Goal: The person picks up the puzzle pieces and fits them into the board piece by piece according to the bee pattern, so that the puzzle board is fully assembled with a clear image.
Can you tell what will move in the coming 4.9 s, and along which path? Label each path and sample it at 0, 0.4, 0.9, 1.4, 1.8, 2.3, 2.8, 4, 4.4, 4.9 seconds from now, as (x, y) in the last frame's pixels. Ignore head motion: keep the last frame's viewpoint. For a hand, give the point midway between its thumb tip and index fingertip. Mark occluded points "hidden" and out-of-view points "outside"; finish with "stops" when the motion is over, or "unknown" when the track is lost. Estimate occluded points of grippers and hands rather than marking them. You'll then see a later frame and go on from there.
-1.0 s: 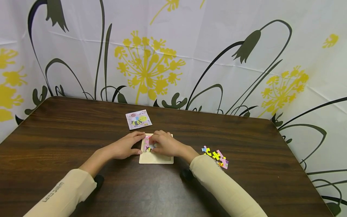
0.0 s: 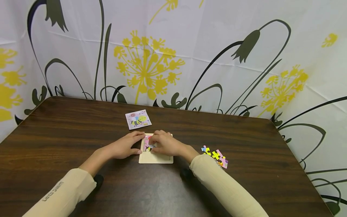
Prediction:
right hand: (145, 148) (149, 146) (171, 143) (197, 146) (201, 151) (200, 152) (200, 152) (200, 150) (201, 150) (196, 146)

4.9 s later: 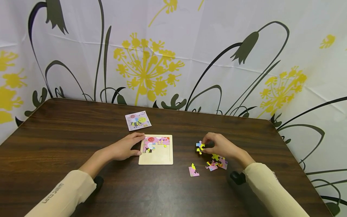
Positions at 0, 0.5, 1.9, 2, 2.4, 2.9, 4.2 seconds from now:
blue, yellow and black center puzzle piece: (200, 146) (189, 145) (157, 148) stops
right hand: (195, 147) (185, 146) (153, 148) stops

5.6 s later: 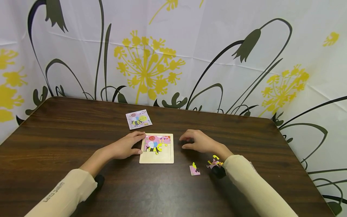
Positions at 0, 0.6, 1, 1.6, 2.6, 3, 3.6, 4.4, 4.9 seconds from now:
puzzle piece with yellow bee face: (216, 157) (216, 157) (216, 157) (217, 154) (215, 152) (214, 151) (214, 148) (198, 142) (181, 142)
right hand: (174, 144) (202, 147) (209, 152) (208, 154) (206, 152) (206, 151) (206, 149) (190, 143) (174, 143)

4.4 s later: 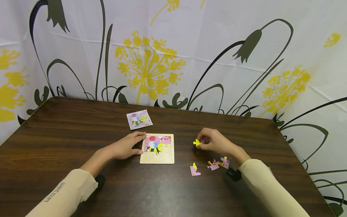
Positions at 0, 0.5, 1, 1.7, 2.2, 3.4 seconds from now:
puzzle piece with yellow bee face: (198, 142) (182, 142) (170, 146) (164, 146) stops
right hand: (190, 144) (174, 144) (163, 147) (158, 147) (159, 147) (161, 148)

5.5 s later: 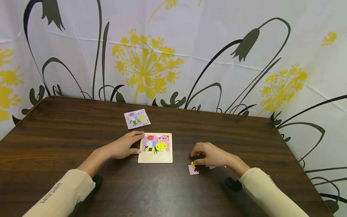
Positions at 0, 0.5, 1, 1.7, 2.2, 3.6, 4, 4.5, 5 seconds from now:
pink corner puzzle piece with yellow bee tail: (193, 169) (193, 169) (193, 169) (192, 169) (192, 167) (164, 151) (153, 153) (146, 154) (146, 155)
right hand: (186, 160) (189, 168) (189, 169) (189, 168) (189, 167) (162, 151) (152, 152) (145, 154) (143, 155)

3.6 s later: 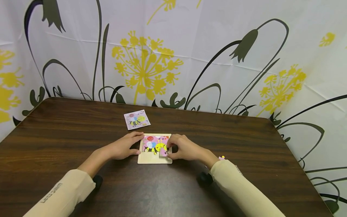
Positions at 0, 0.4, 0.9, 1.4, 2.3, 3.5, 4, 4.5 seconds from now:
pink corner puzzle piece with yellow bee tail: (164, 152) (153, 153) (146, 154) stops
right hand: (161, 152) (151, 153) (144, 154) (143, 155) (142, 155) (160, 151) (185, 153) (203, 161)

